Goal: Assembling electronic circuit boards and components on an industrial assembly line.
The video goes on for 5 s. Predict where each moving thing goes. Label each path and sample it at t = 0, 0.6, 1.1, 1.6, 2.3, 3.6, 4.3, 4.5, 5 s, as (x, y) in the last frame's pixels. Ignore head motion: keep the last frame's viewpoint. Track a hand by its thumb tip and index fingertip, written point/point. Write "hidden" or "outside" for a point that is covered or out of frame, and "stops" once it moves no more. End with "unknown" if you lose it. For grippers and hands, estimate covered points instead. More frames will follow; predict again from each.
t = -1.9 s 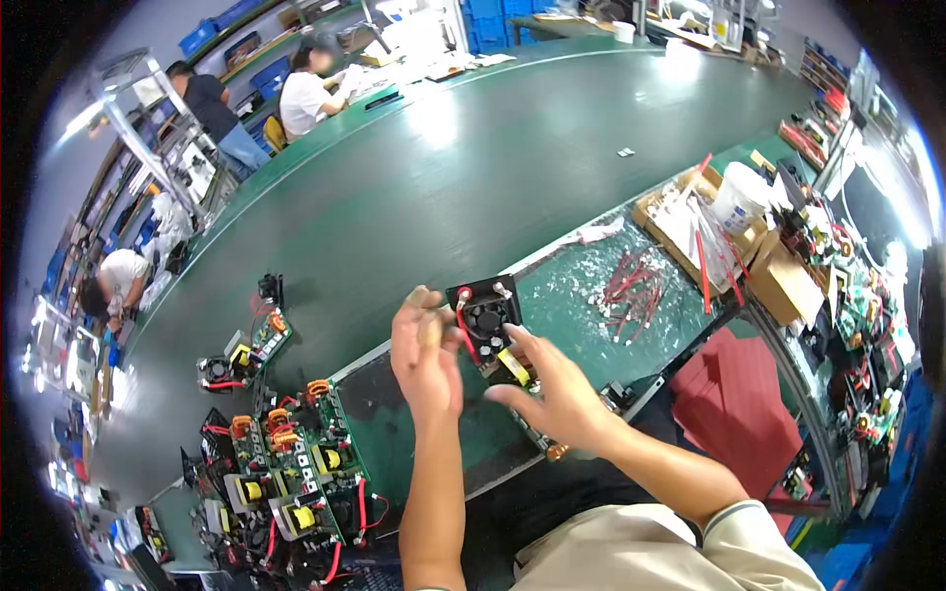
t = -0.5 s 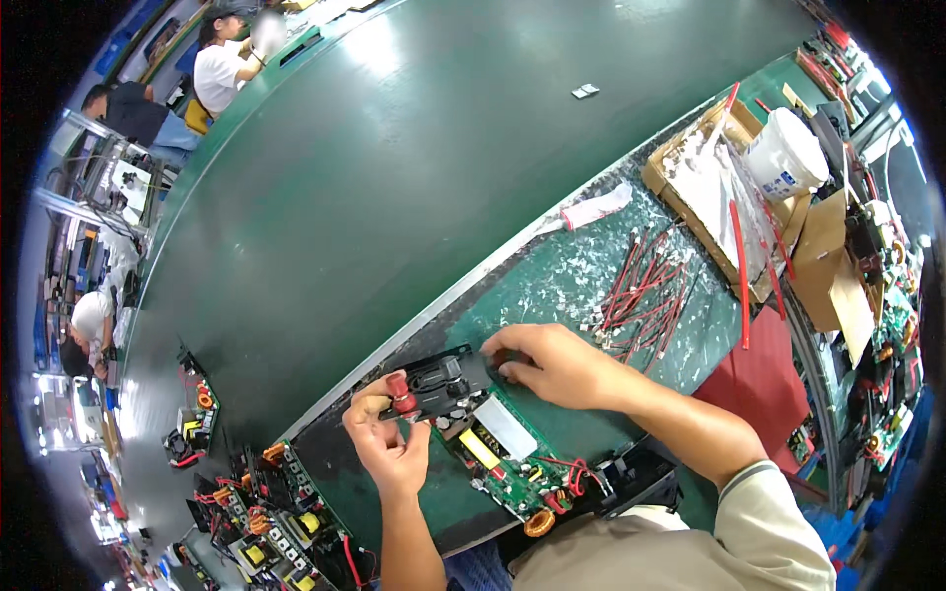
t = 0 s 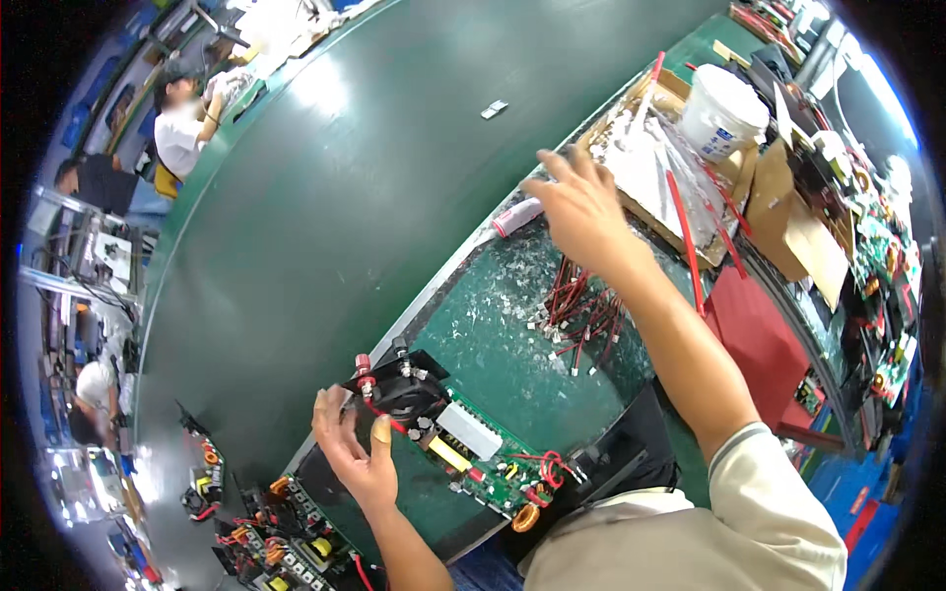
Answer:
white and pink glue tube: (520, 216) (477, 309) (493, 295) (509, 294) (505, 367) (481, 365) (486, 372) stops
left hand: (380, 418)/(321, 395) (458, 352)/(443, 332) (470, 350)/(454, 322) (481, 353)/(468, 325) (445, 450)/(435, 391) (425, 440)/(420, 390) (437, 437)/(429, 391) (439, 439)/(430, 391) unknown
right hand: (561, 196)/(539, 179) (510, 325)/(493, 274) (528, 281)/(515, 263) (541, 259)/(501, 272) (503, 355)/(488, 358) (478, 353)/(471, 357) (483, 359)/(473, 363) stops

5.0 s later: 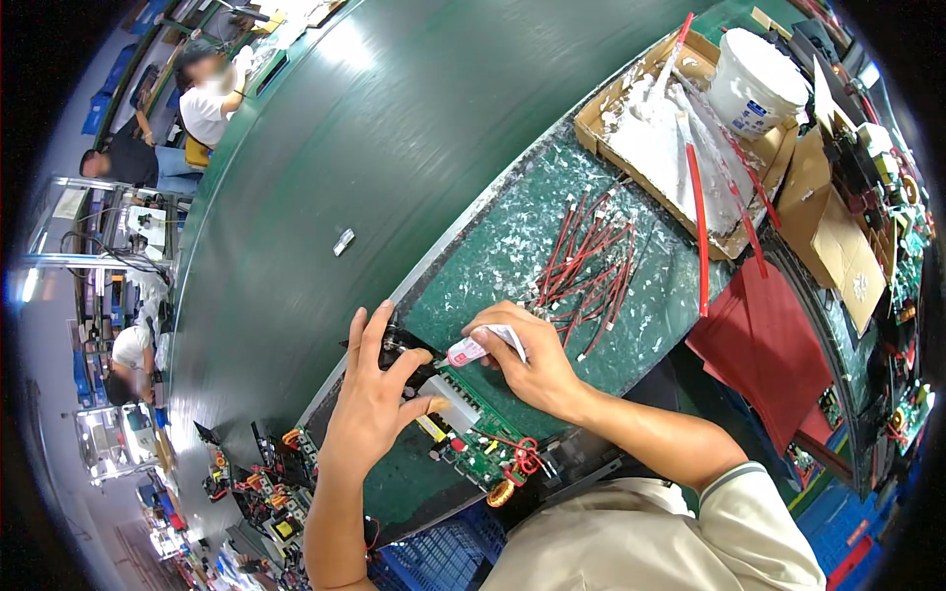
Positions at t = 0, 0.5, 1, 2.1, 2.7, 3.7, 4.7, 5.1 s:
green circuit board with fan and black end panels: (458, 433) (448, 436) (453, 426) (405, 415) (393, 424) (427, 414) (419, 425) (417, 427)
white and pink glue tube: (480, 346) (535, 229) (513, 177) stops
right hand: (477, 334)/(468, 333) (537, 208)/(532, 199) (577, 492)/(539, 455) (475, 404)/(444, 370) (403, 340)/(393, 305) (459, 336)/(458, 290) (456, 327)/(461, 295) (497, 438)/(484, 396)

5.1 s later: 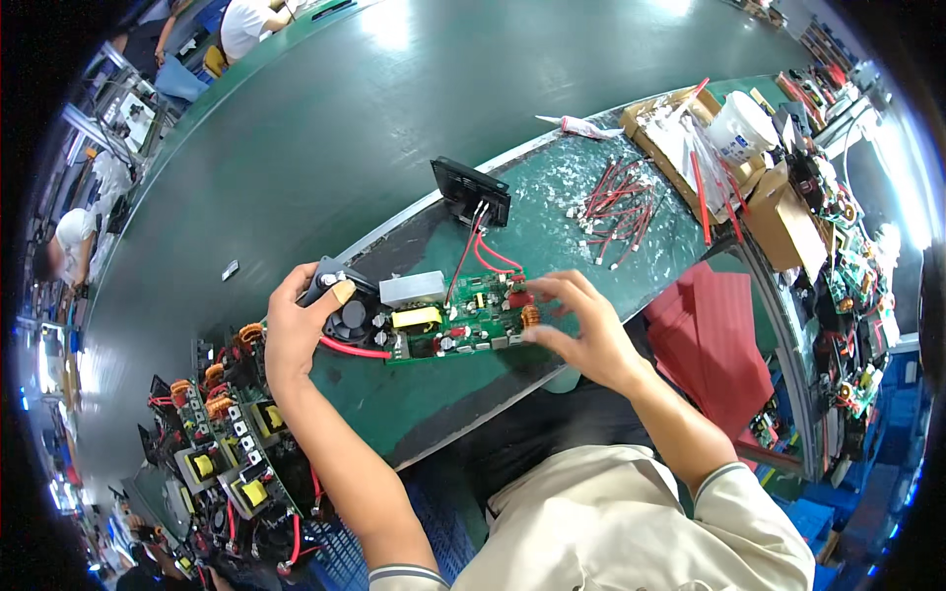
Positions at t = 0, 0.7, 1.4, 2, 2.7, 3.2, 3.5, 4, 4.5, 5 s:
green circuit board with fan and black end panels: (443, 316) (424, 231) outside (153, 200) stops
green circuit board with fan and grey end panels: (236, 451) (236, 451) (236, 451) (236, 451) (236, 451) (236, 451) (236, 451) (236, 451) (241, 440) (233, 364)
left hand: (346, 286)/(334, 267) (320, 231)/(310, 201) (248, 74)/(245, 76) (190, 182)/(160, 175) (197, 444)/(167, 430) (244, 471)/(209, 432) (243, 486)/(207, 459) (272, 462)/(214, 437) (263, 472)/(200, 434) (230, 440)/(111, 318)
right hand: (531, 336)/(530, 284) (541, 311)/(541, 275) (546, 335)/(537, 308) (552, 308)/(542, 291) (559, 310)/(546, 291) (517, 329)/(511, 306) (513, 329)/(505, 307) (555, 304)/(546, 290) (547, 313)/(537, 299) (550, 298)/(536, 282)

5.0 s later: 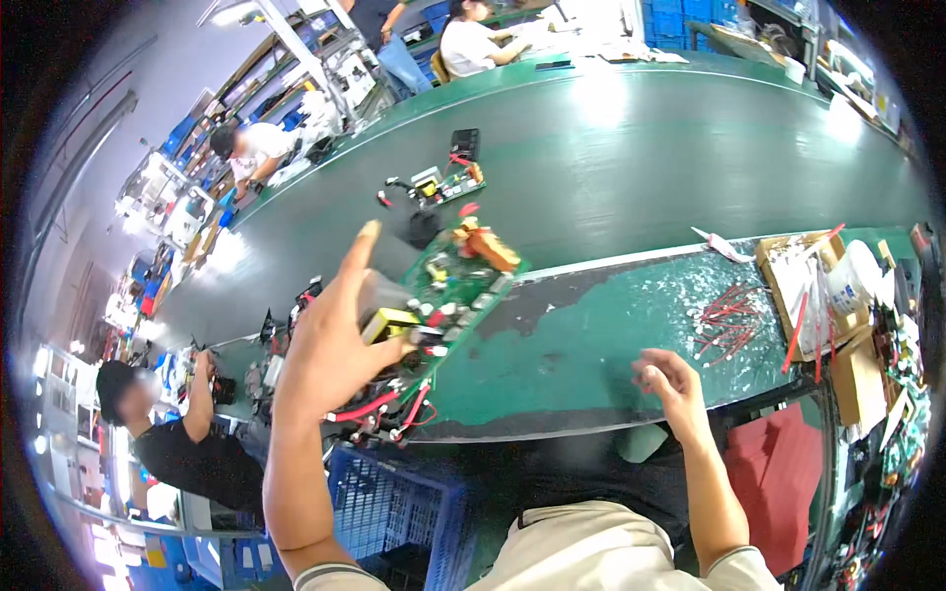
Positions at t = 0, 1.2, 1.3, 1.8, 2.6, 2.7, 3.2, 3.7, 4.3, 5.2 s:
green circuit board with fan and grey end panels: (432, 300) (601, 376) (601, 376) (593, 362) (603, 378) (604, 382) (593, 391) (595, 365) (600, 377) (600, 377)
left hand: (393, 343)/(363, 226) (598, 326)/(628, 298) (585, 268)/(595, 237) (576, 297)/(565, 259) (580, 318)/(572, 303) (579, 320)/(569, 307) (571, 309)/(555, 295) (478, 289)/(517, 270) (491, 572)/(534, 586) (563, 269)/(575, 259)
right hand: (649, 370)/(644, 356) (646, 353)/(635, 333) (629, 315)/(596, 305) (646, 299)/(640, 287) (559, 275)/(550, 285) (559, 274)/(550, 290) (618, 288)/(604, 292) (589, 244)/(578, 244) (668, 311)/(656, 300) (645, 302)/(642, 293)

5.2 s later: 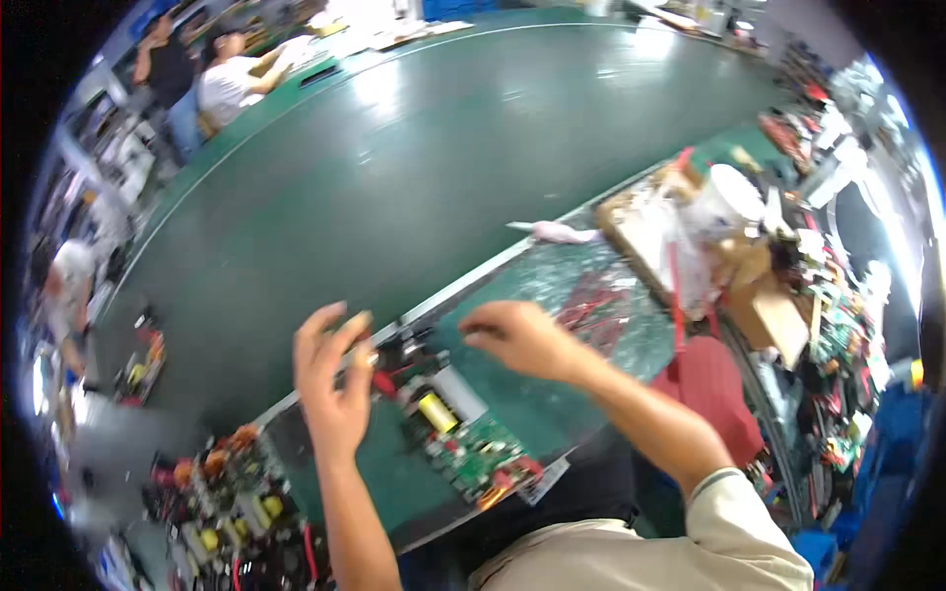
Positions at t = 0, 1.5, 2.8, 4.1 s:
left hand: (350, 363)/(358, 347) (303, 419)/(282, 396) (397, 374)/(372, 333) (425, 397)/(399, 348)
right hand: (467, 343)/(460, 331) (436, 361)/(430, 352) (425, 358)/(429, 365) (437, 370)/(434, 368)

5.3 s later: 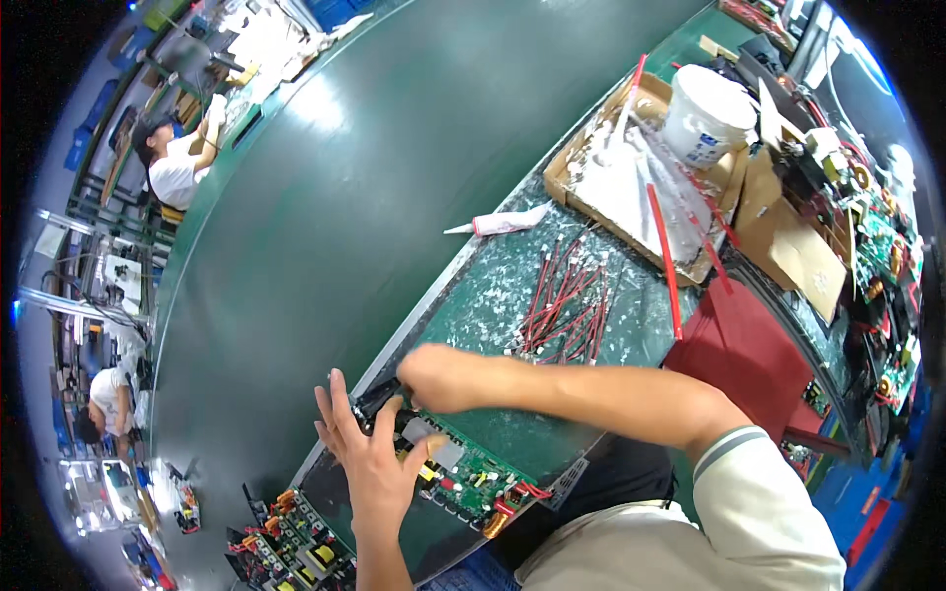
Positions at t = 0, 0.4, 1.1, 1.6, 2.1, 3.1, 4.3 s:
white and pink glue tube: (503, 223) (497, 220) (499, 348) (462, 375) (389, 413) (465, 352) (461, 397)
green circuit board with fan and grey end panels: (455, 473) (450, 478) (437, 490) (437, 490) (437, 490) (451, 469) (455, 472)
left hand: (429, 442)/(393, 407) (397, 438)/(347, 416) outside (435, 484)/(367, 419) (389, 429)/(323, 391) (434, 443)/(399, 401) (446, 450)/(400, 424)
right hand: (411, 391)/(411, 380) (505, 221)/(500, 207) (517, 351)/(494, 321) (485, 382)/(458, 345) (431, 370)/(418, 389) (471, 333)/(451, 332) (468, 389)/(450, 383)

